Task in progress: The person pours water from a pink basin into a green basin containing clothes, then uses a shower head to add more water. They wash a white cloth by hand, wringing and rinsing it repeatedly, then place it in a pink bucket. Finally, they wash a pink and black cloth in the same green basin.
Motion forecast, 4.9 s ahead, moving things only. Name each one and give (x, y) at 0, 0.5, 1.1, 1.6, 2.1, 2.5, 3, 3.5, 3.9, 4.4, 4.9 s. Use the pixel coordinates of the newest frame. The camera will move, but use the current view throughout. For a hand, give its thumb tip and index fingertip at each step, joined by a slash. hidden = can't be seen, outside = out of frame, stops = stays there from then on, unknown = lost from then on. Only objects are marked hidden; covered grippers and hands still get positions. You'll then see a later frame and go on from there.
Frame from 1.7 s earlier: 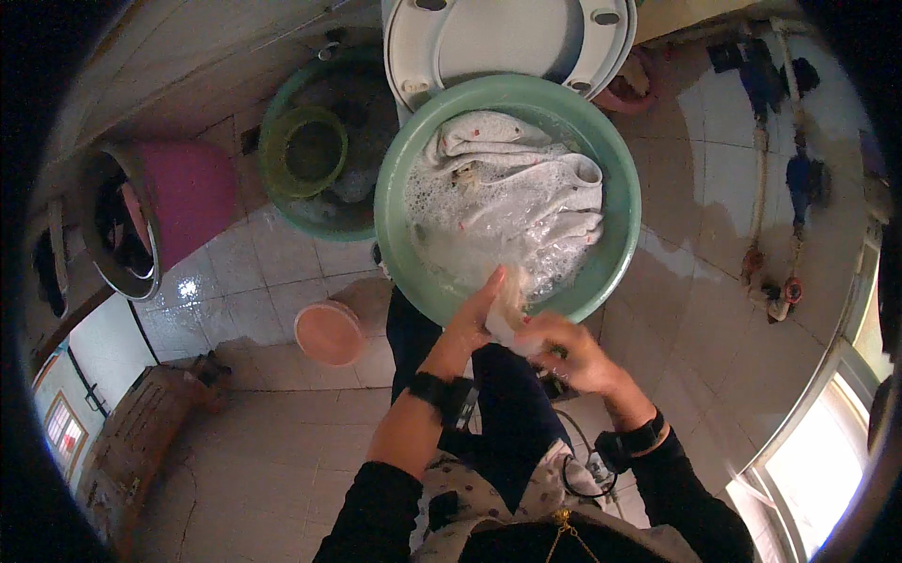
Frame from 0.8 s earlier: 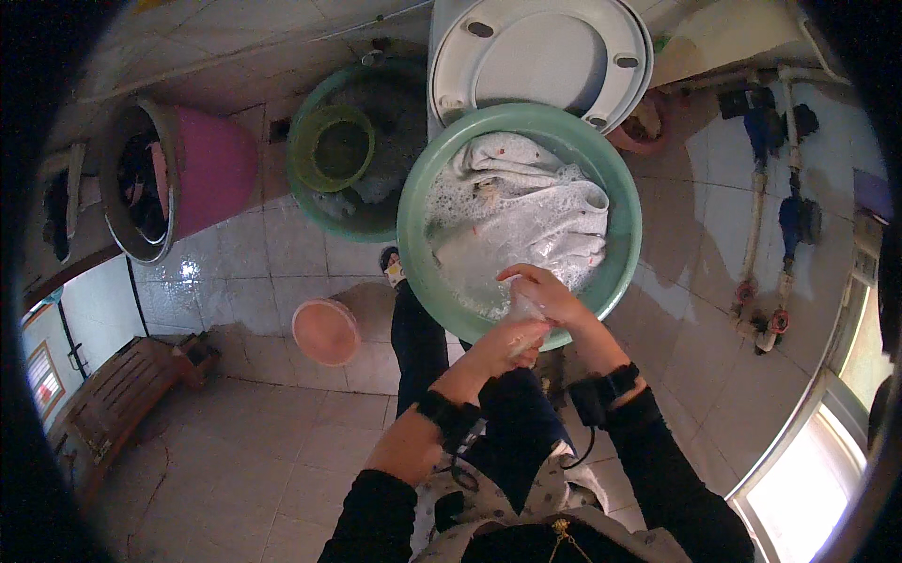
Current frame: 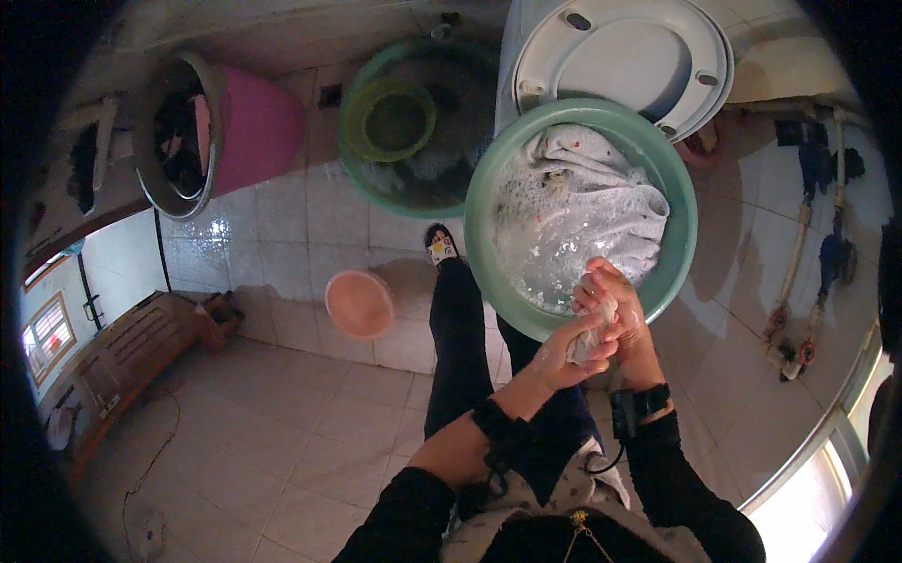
small white cloth: (592, 327) (559, 281) (446, 288) (362, 294) stops
small dark grey cloth: (554, 180) (554, 180) (560, 246) (555, 263) (551, 265) (558, 256) (545, 260) (556, 240) (548, 248) (549, 262) (547, 263)
left hand: (590, 307)/(607, 320) (561, 302)/(561, 294) (383, 286)/(373, 269) (528, 249)/(531, 234) (550, 246)/(550, 257) (526, 241)/(523, 239) (542, 246)/(537, 243) (521, 239)/(518, 240) (526, 234)/(526, 244) (525, 244)/(527, 248) (527, 248)/(531, 259)
right hand: (603, 275)/(588, 267) (557, 259)/(555, 253) (564, 254)/(573, 242) (560, 278)/(565, 268) (545, 269)/(546, 266) (573, 243)/(578, 244) (540, 266)/(541, 260) (563, 250)/(571, 243) (551, 263)/(551, 255) (550, 249)/(558, 246) (550, 282)/(549, 271)

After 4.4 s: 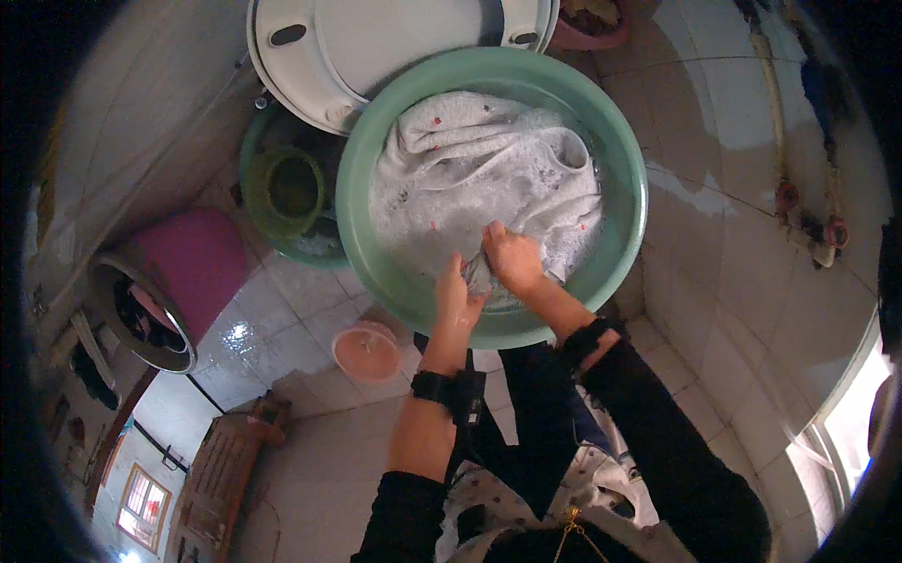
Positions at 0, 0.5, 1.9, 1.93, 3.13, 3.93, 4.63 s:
small dark grey cloth: (478, 269) (480, 270) (534, 288) (526, 292) (359, 351) stops
large white garment with red dots: (493, 169) (493, 169) (493, 169) (493, 169) (500, 154) (528, 186) (509, 190)
left hand: (453, 253)/(460, 255) (459, 256)/(472, 261) (507, 307)/(504, 290) (498, 306)/(495, 290) (470, 222)/(460, 213) (477, 240)/(491, 238) (484, 236)/(473, 201)
right hand: (481, 245)/(489, 236) (496, 283)/(487, 273) (520, 319)/(518, 297) (522, 315)/(520, 293) (541, 228)/(542, 186) (491, 259)/(518, 271) (541, 210)/(532, 177)

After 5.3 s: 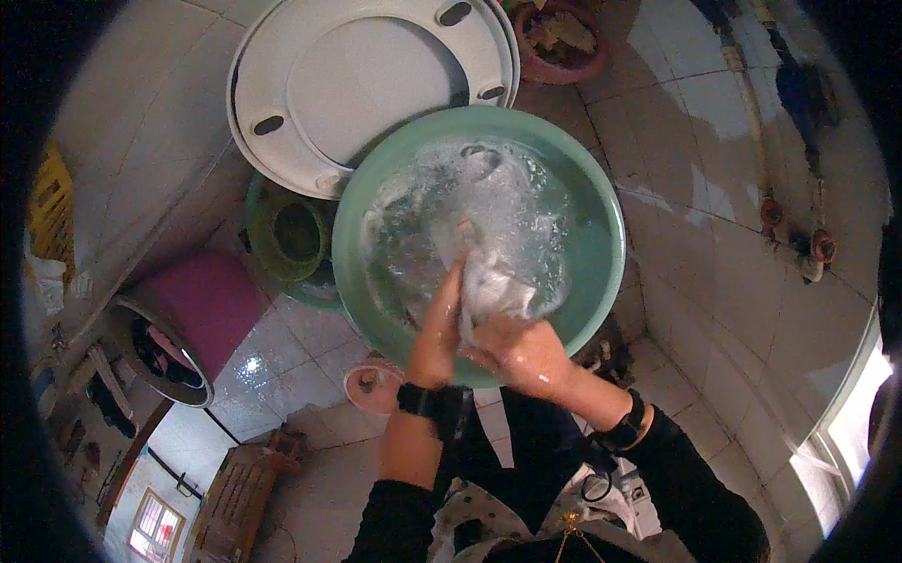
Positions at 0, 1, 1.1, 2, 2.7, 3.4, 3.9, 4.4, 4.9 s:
large white garment with red dots: (493, 281) (480, 241) (475, 233) (473, 259) (488, 234) outside hidden (467, 257) (464, 257)
left hand: (466, 254)/(493, 261) (459, 295)/(455, 277) (465, 287)/(456, 272) (483, 304)/(451, 278) (457, 287)/(457, 260) outside unknown
right hand: (474, 352)/(488, 339) (508, 257)/(519, 227) (507, 255)/(518, 226) (538, 249)/(539, 223) (534, 267)/(547, 257) unknown

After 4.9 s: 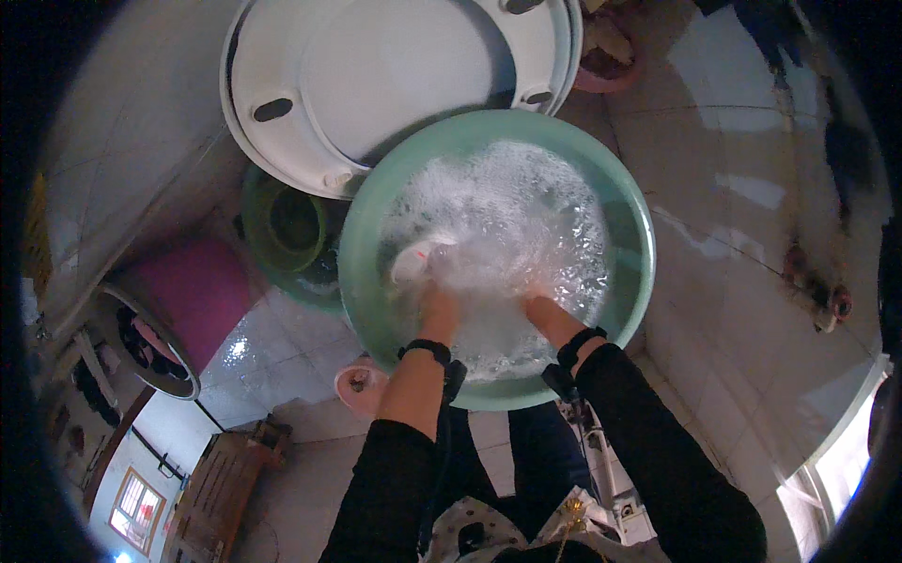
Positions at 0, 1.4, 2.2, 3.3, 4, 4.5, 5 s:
large white garment with red dots: (476, 267) hidden (485, 212) (505, 277) (482, 246) (525, 274) (502, 255)

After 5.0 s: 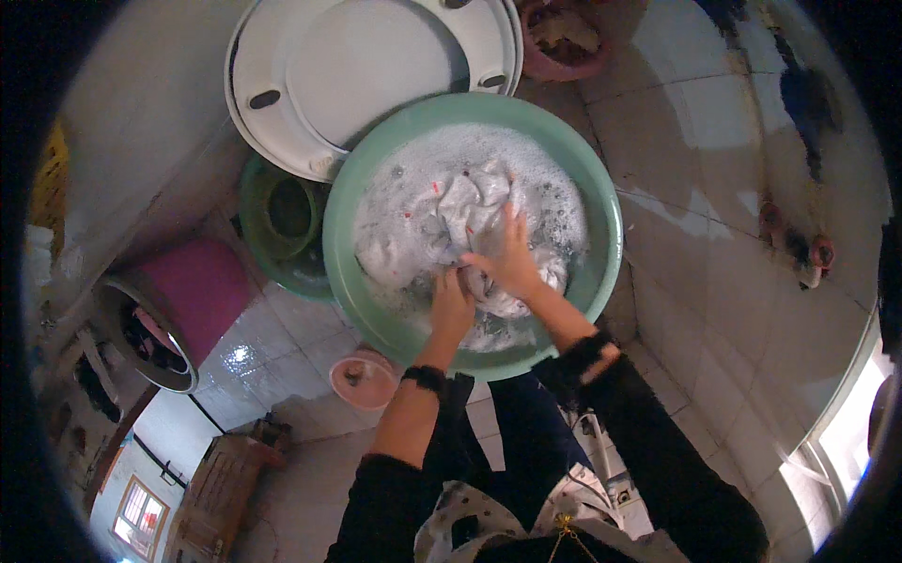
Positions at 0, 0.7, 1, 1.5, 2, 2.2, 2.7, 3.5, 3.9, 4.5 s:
large white garment with red dots: (476, 232) (463, 271) (466, 275) (481, 271) (473, 267) (479, 297) (480, 273) (483, 282) (480, 285) (462, 231)
left hand: (468, 291)/(458, 271) (455, 313)/(454, 289) (447, 303)/(451, 292) (446, 254)/(435, 252) (427, 240)/(447, 237) (460, 315)/(460, 289) (428, 270)/(412, 261) (440, 251)/(464, 249) (437, 277)/(426, 255) (463, 308)/(450, 278)
right hand: (468, 259)/(514, 204) (477, 374)/(444, 347) (494, 294)/(493, 264) (470, 264)/(479, 222) (482, 324)/(471, 286) (463, 367)/(463, 343) (498, 222)/(512, 208) (471, 347)/(459, 289) (479, 247)/(485, 225) (513, 255)/(494, 230)

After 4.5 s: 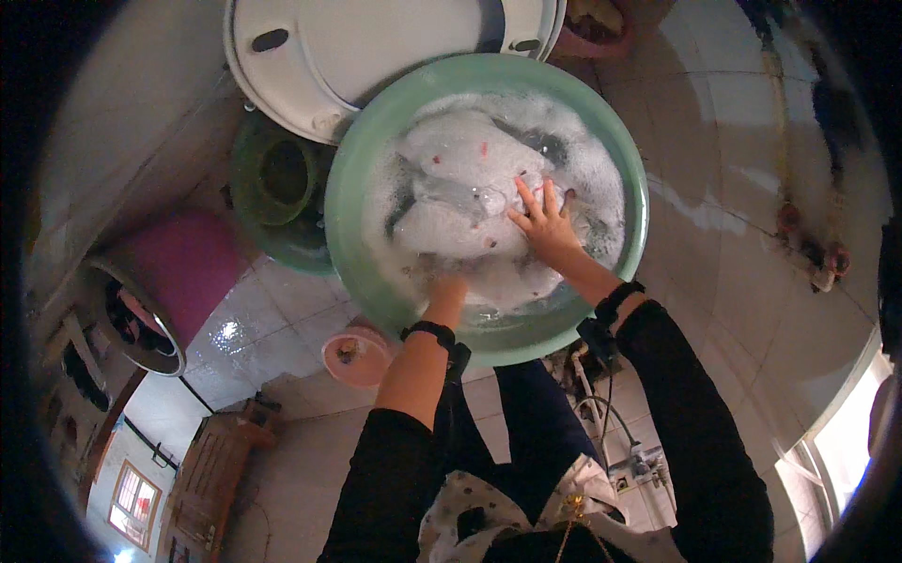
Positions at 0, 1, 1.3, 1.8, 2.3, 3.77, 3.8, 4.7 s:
large white garment with red dots: (472, 204) hidden hidden hidden (488, 245) outside outside (567, 423)

